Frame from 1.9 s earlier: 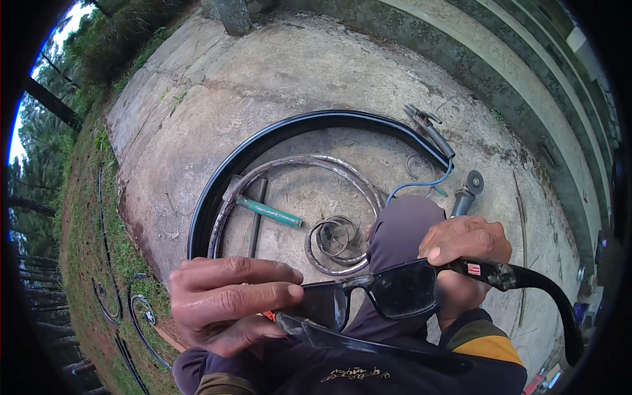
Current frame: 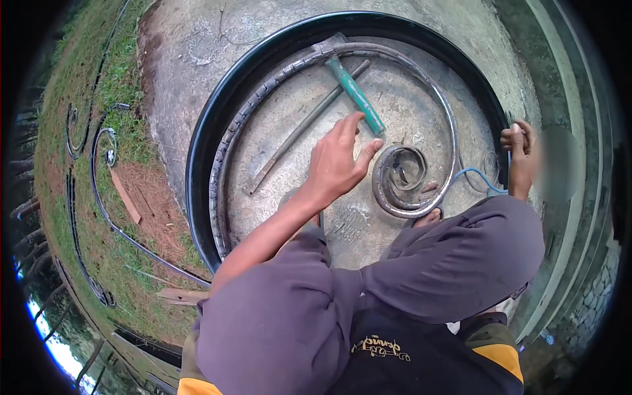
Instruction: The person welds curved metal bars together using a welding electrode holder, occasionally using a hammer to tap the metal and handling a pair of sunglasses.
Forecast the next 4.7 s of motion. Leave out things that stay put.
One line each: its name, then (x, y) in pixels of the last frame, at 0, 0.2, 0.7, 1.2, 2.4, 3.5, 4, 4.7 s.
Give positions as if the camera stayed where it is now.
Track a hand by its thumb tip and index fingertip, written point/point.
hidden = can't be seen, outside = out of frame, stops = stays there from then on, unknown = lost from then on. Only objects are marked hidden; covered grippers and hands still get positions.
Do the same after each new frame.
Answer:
notched spiral metal bar: (365, 46) (371, 49) (361, 59) (362, 54) (308, 37) (327, 40) (324, 50) (329, 50)
welding electrode holder: (512, 138) (524, 145) stops
left hand: (379, 142)/(360, 117) (394, 184)/(377, 166) (394, 185)/(383, 179) (391, 183)/(381, 174) (365, 178)/(350, 170) (388, 215)/(378, 203) (387, 218)/(378, 210) (395, 204)/(386, 199)
right hand: (515, 125)/(514, 120) (454, 149)/(465, 142) (460, 152)/(463, 159) (458, 149)/(462, 156) (448, 137)/(452, 133) (463, 154)/(475, 156) (465, 169)/(476, 171) (464, 147)/(477, 150)

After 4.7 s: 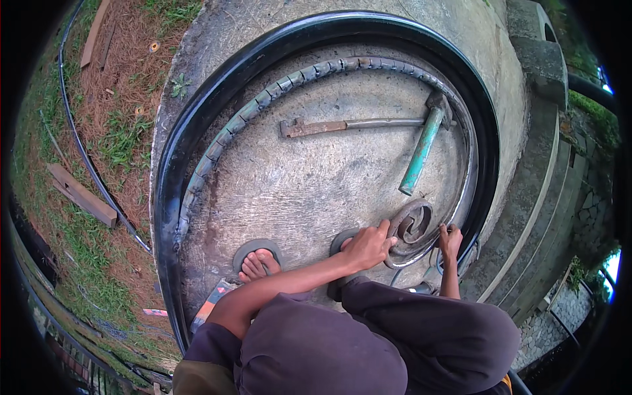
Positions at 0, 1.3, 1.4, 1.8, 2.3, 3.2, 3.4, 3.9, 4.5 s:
notched spiral metal bar: (405, 67) (393, 66) (393, 68) (390, 68) (392, 67) (406, 72) (416, 79) (420, 83) (424, 85)
left hand: (393, 240)/(383, 230) (392, 242)/(388, 223) (393, 242)/(390, 222) (395, 242)/(391, 220) (394, 240)/(390, 216) (392, 240)/(389, 217) (392, 240)/(389, 217) (389, 240)/(388, 215) (385, 240)/(382, 216)
right hand: (442, 224)/(447, 232) (443, 221)/(448, 226) (445, 221)/(449, 225) (446, 221)/(449, 226) (446, 220)/(449, 221) (442, 226)/(448, 225) (438, 233)/(441, 234) (435, 235)/(435, 238) (433, 236)/(431, 240)

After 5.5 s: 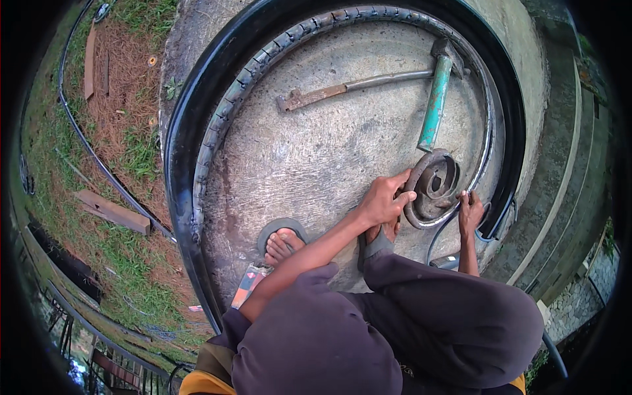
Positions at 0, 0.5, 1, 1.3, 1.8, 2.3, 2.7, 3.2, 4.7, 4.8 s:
notched spiral metal bar: (405, 15) (426, 20) (455, 45) (451, 43) (432, 28) stops
long thin wire: hidden hidden hidden hidden hidden hidden hidden (548, 216) (429, 142) (276, 154)
left hand: (411, 197)/(410, 170) (411, 193)/(416, 168) (406, 186)/(411, 166) (402, 184)/(402, 164) (307, 160)/(303, 139) (243, 209)/(238, 188) (217, 205)/(215, 182) (203, 202)/(200, 165) (34, 201)/(42, 101) (95, 140)/(157, 79)
right hand: (464, 191)/(464, 195) (463, 188)/(462, 192) (459, 186)/(462, 190) (455, 182)/(458, 185) (492, 207)/(498, 210) (507, 204)/(510, 207) (485, 221)/(498, 219) (556, 218)/(558, 219) (466, 183)/(475, 180) (428, 198)/(435, 201)

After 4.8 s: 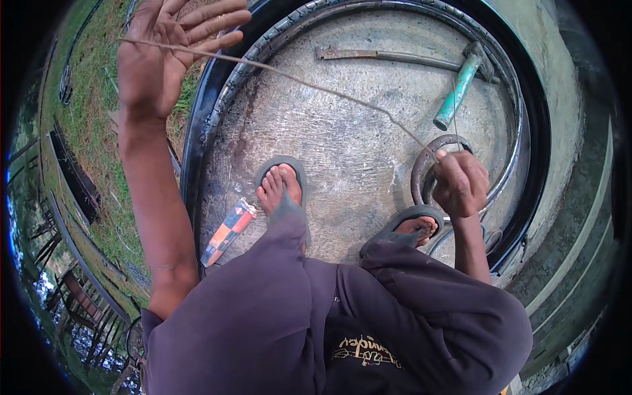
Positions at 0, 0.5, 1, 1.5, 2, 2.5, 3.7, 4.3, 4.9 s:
welding electrode holder: (519, 249) (519, 249) (519, 249) (519, 249) (519, 249) (519, 249) (487, 146) (349, 93) (341, 90)
long thin wire: (296, 79) (259, 116) (248, 81) (543, 37) (543, 37) hidden hidden hidden hidden
thin bent wire: hidden hidden outside outside outside hidden (243, 33) (246, 93) (264, 92)
left hand: outside (111, 22)/(145, 12) unknown
right hand: (434, 157)/(439, 147) (407, 173)/(402, 164) (338, 175)/(335, 164) (559, 131)/(568, 122) (470, 296)/(475, 300) (480, 288)/(473, 292) (462, 208)/(465, 188) (340, 141)/(353, 126) (332, 129)/(344, 124)

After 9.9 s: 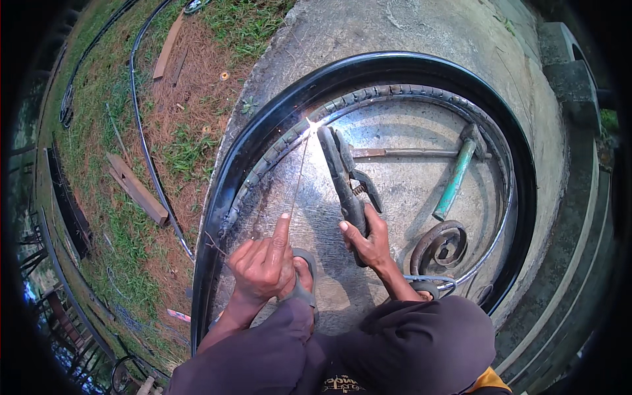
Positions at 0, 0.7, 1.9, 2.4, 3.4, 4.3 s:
notched spiral metal bar: (434, 93) (434, 93) (434, 93) (434, 93) (420, 92) (382, 92)
welding electrode holder: (348, 188) (459, 203) (487, 291) (474, 294) stops
green-handled hammer: (456, 173) (456, 173) (456, 173) (456, 173) (490, 173) (397, 122)
thin bent wire: (292, 207) hidden (416, 175) (387, 214) (348, 261) (348, 261)
left hand: (278, 239)/(281, 214) (181, 144)/(181, 131) (388, 206)/(404, 184) (378, 262)/(374, 248) (446, 243)/(437, 236) (446, 233)/(438, 242)
right hand: (340, 222)/(349, 219) (432, 239)/(447, 226) (473, 293)/(489, 298) (499, 269)/(508, 263) (496, 201)/(497, 165) (375, 131)/(360, 118)

